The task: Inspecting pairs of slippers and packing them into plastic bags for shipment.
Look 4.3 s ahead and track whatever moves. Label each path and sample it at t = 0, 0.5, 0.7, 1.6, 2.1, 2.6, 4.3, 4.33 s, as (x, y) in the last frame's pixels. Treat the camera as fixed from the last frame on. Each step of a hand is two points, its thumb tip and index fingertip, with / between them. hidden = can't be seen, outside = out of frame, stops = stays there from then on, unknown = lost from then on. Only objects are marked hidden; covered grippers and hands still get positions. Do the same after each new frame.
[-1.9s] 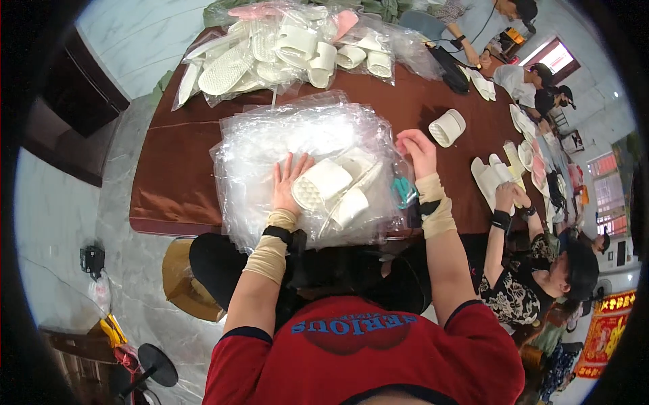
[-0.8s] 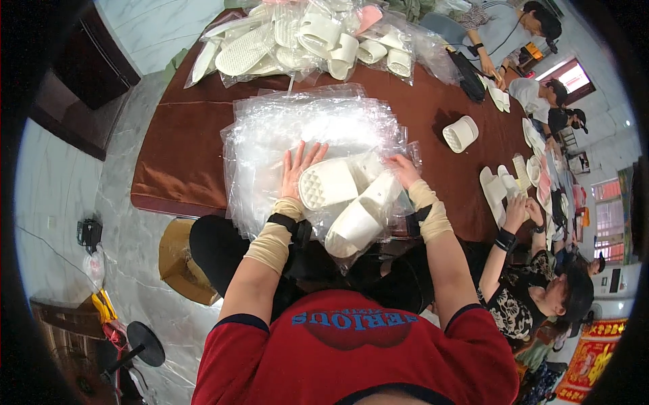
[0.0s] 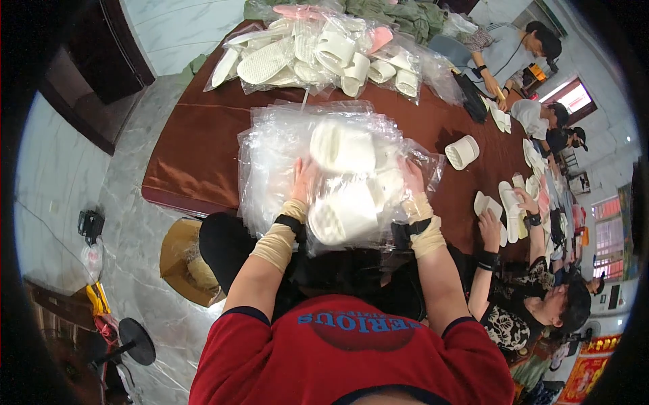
pair of white slippers: (350, 182) (340, 174) (337, 171) (354, 173) (457, 167) (386, 181) hidden hidden
clear plastic bag: (365, 184) (352, 182) (351, 176) (340, 182) stops
pair of white slippers: (343, 59) (343, 59) (343, 59) (343, 59) (343, 59) (343, 59) (315, 76) (312, 77)
clear plastic bag: (343, 61) (343, 61) (343, 61) (343, 61) (343, 61) (343, 61) (347, 70) (347, 73)
left hand: (327, 177)/(327, 157) (276, 167)/(283, 154) (280, 165)/(285, 153) (290, 164)/(286, 147) stops
right hand: (399, 160)/(391, 161) (385, 163)/(386, 169) (385, 154)/(389, 161) (390, 179)/(400, 164) (482, 193)/(495, 189) (417, 190)/(425, 184) outside outside

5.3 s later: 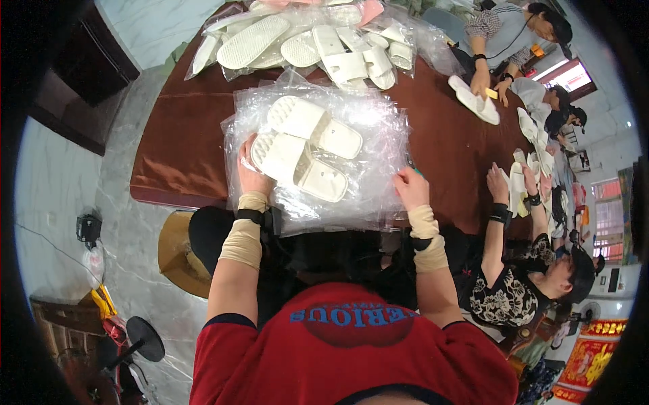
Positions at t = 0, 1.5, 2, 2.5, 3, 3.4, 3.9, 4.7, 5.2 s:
pair of white slippers: (306, 148) (306, 155) (319, 170) (315, 165) (410, 153) (354, 139) (333, 174) stops
clear plastic bag: (330, 152) (324, 154) (335, 168) (318, 161) stops
teal-handled scissors: (414, 169) (414, 169) (414, 169) (414, 169) (414, 169) (414, 169) (414, 169) (406, 175) (415, 183)
left hand: (275, 154)/(265, 137) (271, 152)/(262, 132) (267, 151)/(259, 134) (261, 143)/(257, 124) (276, 147)/(270, 128) (272, 148)/(267, 129) (270, 148)/(266, 130) (345, 197)/(345, 172) (353, 183)/(355, 179)
right hand: (391, 176)/(396, 179) (337, 171)/(324, 162) (331, 172)/(324, 163) (313, 176)/(311, 174) (414, 152)/(409, 150) (371, 152)/(361, 147) (359, 192)/(350, 179) (406, 188)/(414, 170) (412, 187)/(421, 170)

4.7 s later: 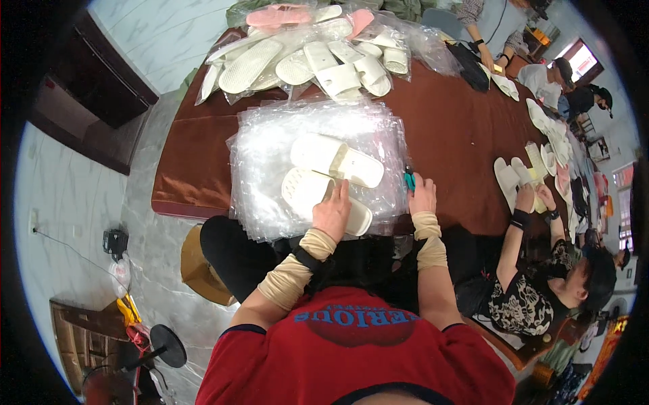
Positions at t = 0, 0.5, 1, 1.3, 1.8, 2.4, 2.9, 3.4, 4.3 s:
pair of white slippers: (331, 182) (331, 182) (331, 182) (331, 182) (334, 184) (322, 190) (366, 175) (365, 153) (472, 151)
teal-handled scissors: (410, 179) (414, 186) (363, 177) (419, 193) stops
thin plastic tie: hidden (344, 184) (344, 188) (199, 218) hidden hidden hidden hidden hidden
left hand: (346, 204)/(344, 181) (349, 190)/(351, 186) (339, 191)/(344, 187) (177, 211)/(184, 202) (183, 252)/(182, 250) (261, 179)/(258, 162) (308, 168)/(304, 147) (296, 172)/(289, 150) (301, 175)/(297, 157)
right hand: (411, 192)/(418, 173) (412, 190)/(418, 171) (367, 185)/(372, 164) (423, 184)/(427, 175) (357, 195)/(355, 188) (348, 180)/(329, 189) (388, 212)/(386, 200) (367, 165)/(367, 155) (348, 77)/(339, 62)

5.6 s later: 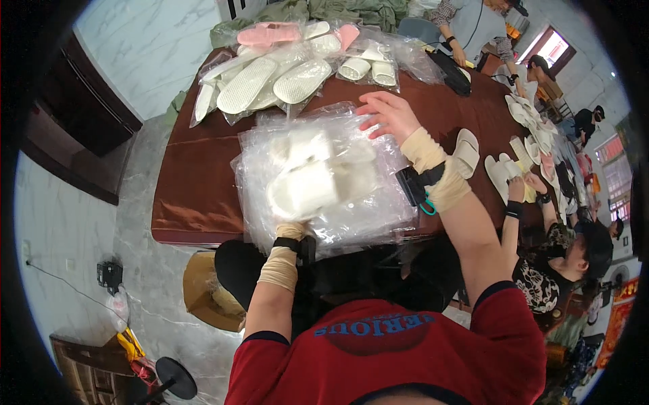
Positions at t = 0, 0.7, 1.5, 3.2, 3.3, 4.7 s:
pair of white slippers: (319, 174) (318, 177) (321, 173) (317, 180) (320, 184) (342, 178)
clear plastic bag: (333, 177) (329, 180) (329, 180) (333, 186) (335, 188) (335, 192)
left hand: (306, 203)/(301, 190) (309, 207)/(305, 199) (311, 204)/(306, 195) (273, 176)/(269, 159) (275, 177)/(269, 161) (280, 180)/(269, 161)
right hand: (371, 97)/(362, 104) (366, 161)/(371, 170) (371, 180)/(367, 160) (357, 178)/(356, 170) (358, 178)/(358, 169) (385, 183)/(389, 175)

